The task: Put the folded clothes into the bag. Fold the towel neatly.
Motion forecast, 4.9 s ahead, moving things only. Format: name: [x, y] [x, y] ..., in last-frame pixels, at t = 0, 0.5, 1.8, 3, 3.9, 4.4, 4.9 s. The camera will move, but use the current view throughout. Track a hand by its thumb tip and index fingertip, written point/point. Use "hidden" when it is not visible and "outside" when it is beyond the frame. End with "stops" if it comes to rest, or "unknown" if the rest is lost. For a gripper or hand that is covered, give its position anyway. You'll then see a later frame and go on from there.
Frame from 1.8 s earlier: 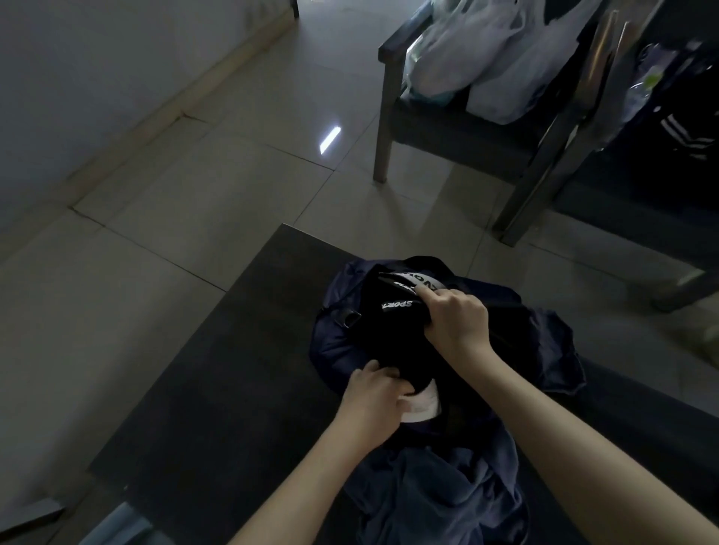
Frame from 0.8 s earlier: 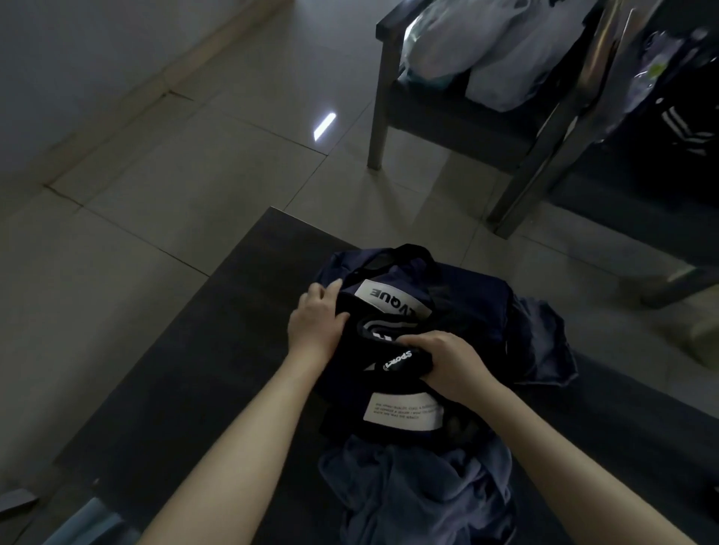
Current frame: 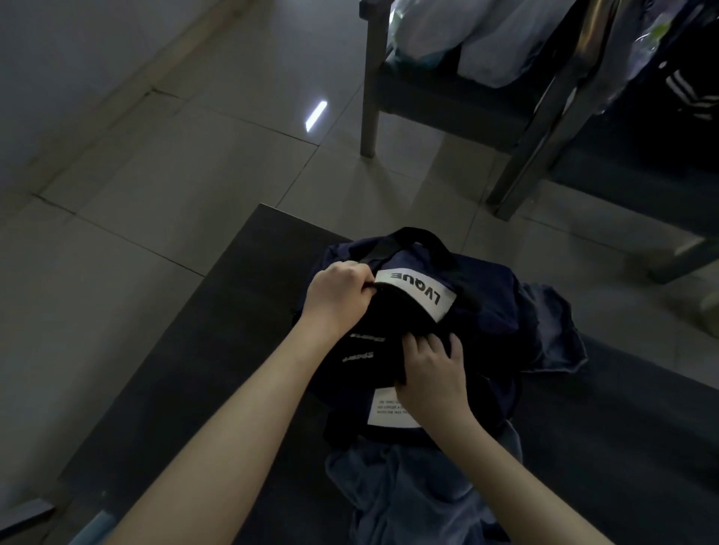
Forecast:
navy duffel bag with white labels: [416, 335] [414, 335] [399, 354] stops
blue towel: [418, 494] [418, 494] outside outside outside outside outside
left hand: [371, 279]/[370, 273] [374, 282]/[370, 282] [418, 488]/[422, 456] outside outside outside outside
right hand: [406, 388]/[409, 352] [405, 380]/[415, 347] [464, 497]/[466, 489] outside outside outside outside

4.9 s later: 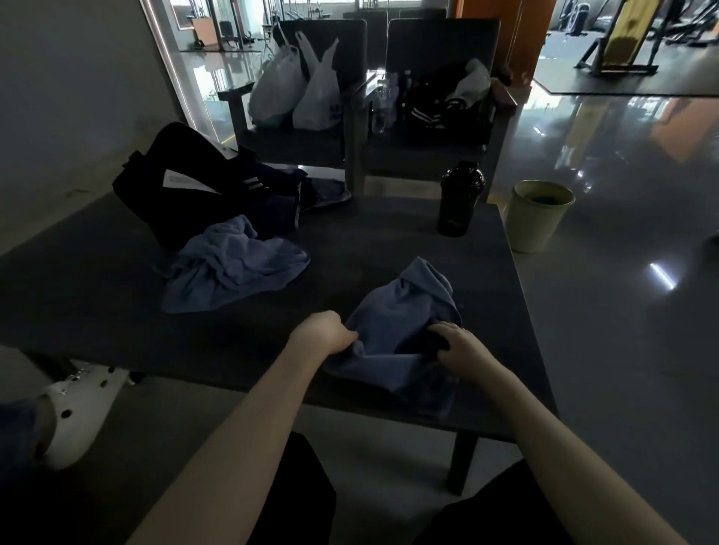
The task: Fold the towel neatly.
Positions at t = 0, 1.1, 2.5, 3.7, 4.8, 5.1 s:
blue towel: [402, 331] [407, 363] [393, 340] [381, 301] [381, 277] [382, 264]
left hand: [354, 330]/[339, 342] [377, 300]/[377, 300] [375, 296]/[379, 291] [348, 242]/[336, 221] [323, 304]/[322, 304] [324, 263]/[319, 261]
right hand: [441, 351]/[427, 326] [442, 287]/[438, 294] [462, 290]/[456, 296] [414, 246]/[431, 227] [448, 326]/[444, 326] [469, 289]/[469, 281]

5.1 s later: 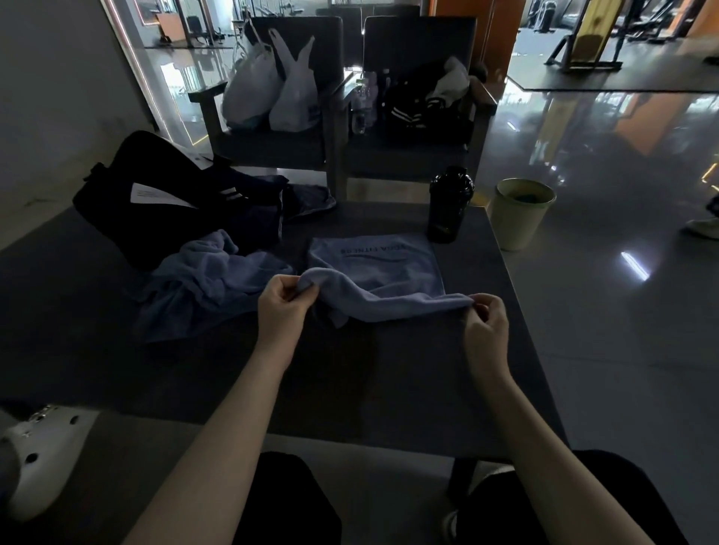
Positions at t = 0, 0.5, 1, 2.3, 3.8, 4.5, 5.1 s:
blue towel: [376, 283] [377, 280] [377, 315] [380, 362] [387, 333] [393, 340] [388, 339]
left hand: [314, 285]/[308, 283] [297, 274]/[296, 272] [324, 301]/[303, 301] [353, 333]/[346, 311] [363, 268]/[354, 260] [369, 279]/[356, 269] [361, 379]/[347, 365]
right hand: [468, 305]/[467, 297] [472, 292]/[469, 292] [431, 307]/[438, 304] [410, 345]/[415, 320] [399, 356]/[415, 345] [410, 401]/[428, 385] [397, 388]/[423, 351]

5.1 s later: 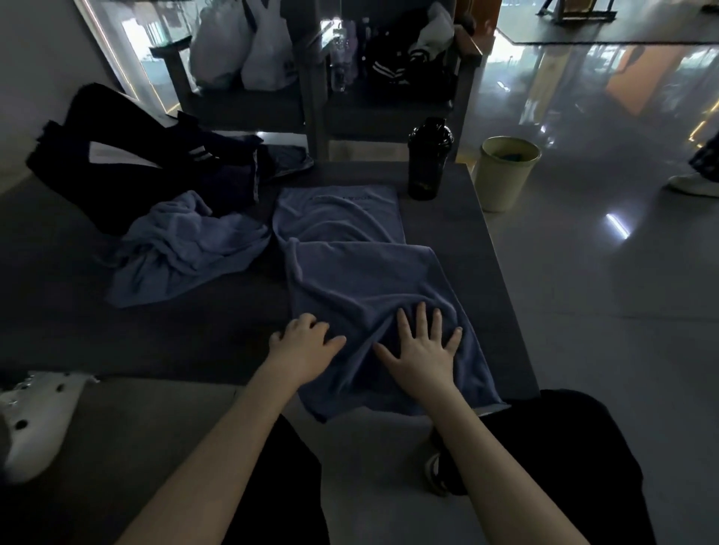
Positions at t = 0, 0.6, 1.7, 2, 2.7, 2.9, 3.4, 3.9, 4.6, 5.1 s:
blue towel: [365, 294] [362, 301] [361, 306] [357, 328] [350, 311] [348, 299] [345, 282] [346, 282] [351, 295] [355, 295]
left hand: [339, 333]/[326, 322] [360, 367]/[344, 342] [314, 360]/[319, 360] [311, 363]/[302, 374] [266, 319]/[258, 324] [258, 297]/[247, 306] [262, 268]/[259, 271] [280, 318]/[263, 316] [273, 336]/[262, 335] [308, 339]/[303, 311]
right hand: [375, 340]/[401, 305] [423, 428]/[424, 353] [467, 388]/[452, 386] [468, 379]/[474, 392] [458, 322]/[454, 320] [446, 289]/[443, 291] [418, 269]/[422, 262] [435, 310]/[445, 297] [455, 336]/[451, 326] [423, 344]/[427, 310]

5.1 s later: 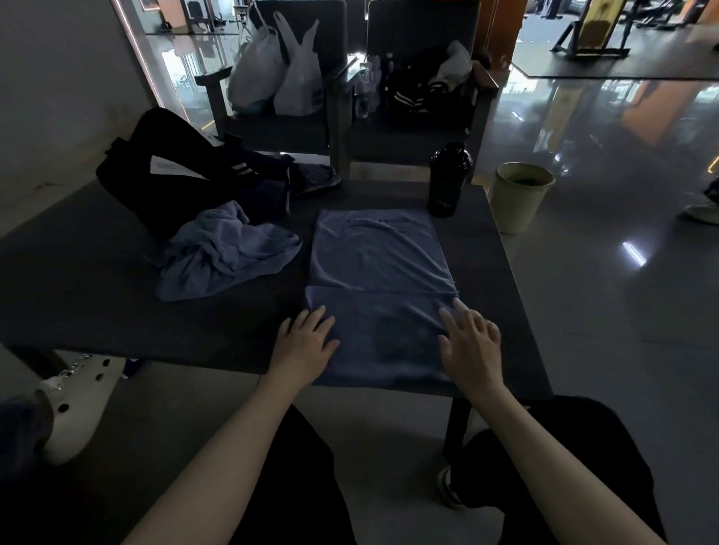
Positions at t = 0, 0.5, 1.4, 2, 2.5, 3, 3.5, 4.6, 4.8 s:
blue towel: [380, 298] [383, 297] [376, 297] [376, 294] [379, 306] [380, 315] [380, 314] [382, 318] [382, 320]
left hand: [336, 335]/[331, 310] [335, 313]/[326, 290] [335, 225]/[324, 221] [330, 218]/[330, 209] [331, 244]/[330, 246] [320, 254]/[325, 253] [302, 276]/[315, 278] [302, 320]/[313, 317] [312, 327]/[314, 317]
right hand: [442, 345]/[446, 314] [428, 313]/[435, 299] [419, 229]/[426, 227] [418, 228]/[416, 231] [415, 238]/[417, 249] [414, 253]/[420, 259] [450, 264]/[450, 268] [453, 333]/[448, 315] [448, 346]/[441, 330]

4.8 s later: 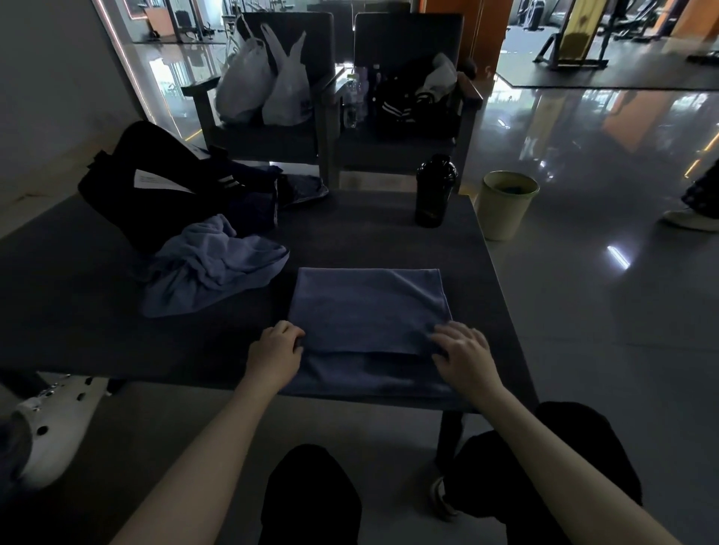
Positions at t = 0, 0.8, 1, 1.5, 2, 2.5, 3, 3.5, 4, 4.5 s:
blue towel: [371, 333] [369, 341] [370, 339] [363, 328] [367, 320] [369, 314] [360, 311] [371, 314] [370, 315] [369, 320]
left hand: [300, 341]/[302, 331] [275, 386]/[299, 360] [285, 367]/[291, 371] [275, 323]/[276, 324] [304, 300]/[300, 297] [293, 294]/[288, 297] [313, 286]/[304, 274] [340, 313]/[330, 293] [337, 326]/[331, 310] [342, 346]/[340, 334]
right hand: [437, 358]/[430, 342] [455, 402]/[431, 368] [455, 373]/[446, 377] [445, 314]/[445, 326] [438, 303]/[432, 310] [445, 292]/[439, 293] [401, 298]/[410, 279] [402, 309]/[416, 286] [398, 303]/[412, 286] [396, 330]/[387, 311]

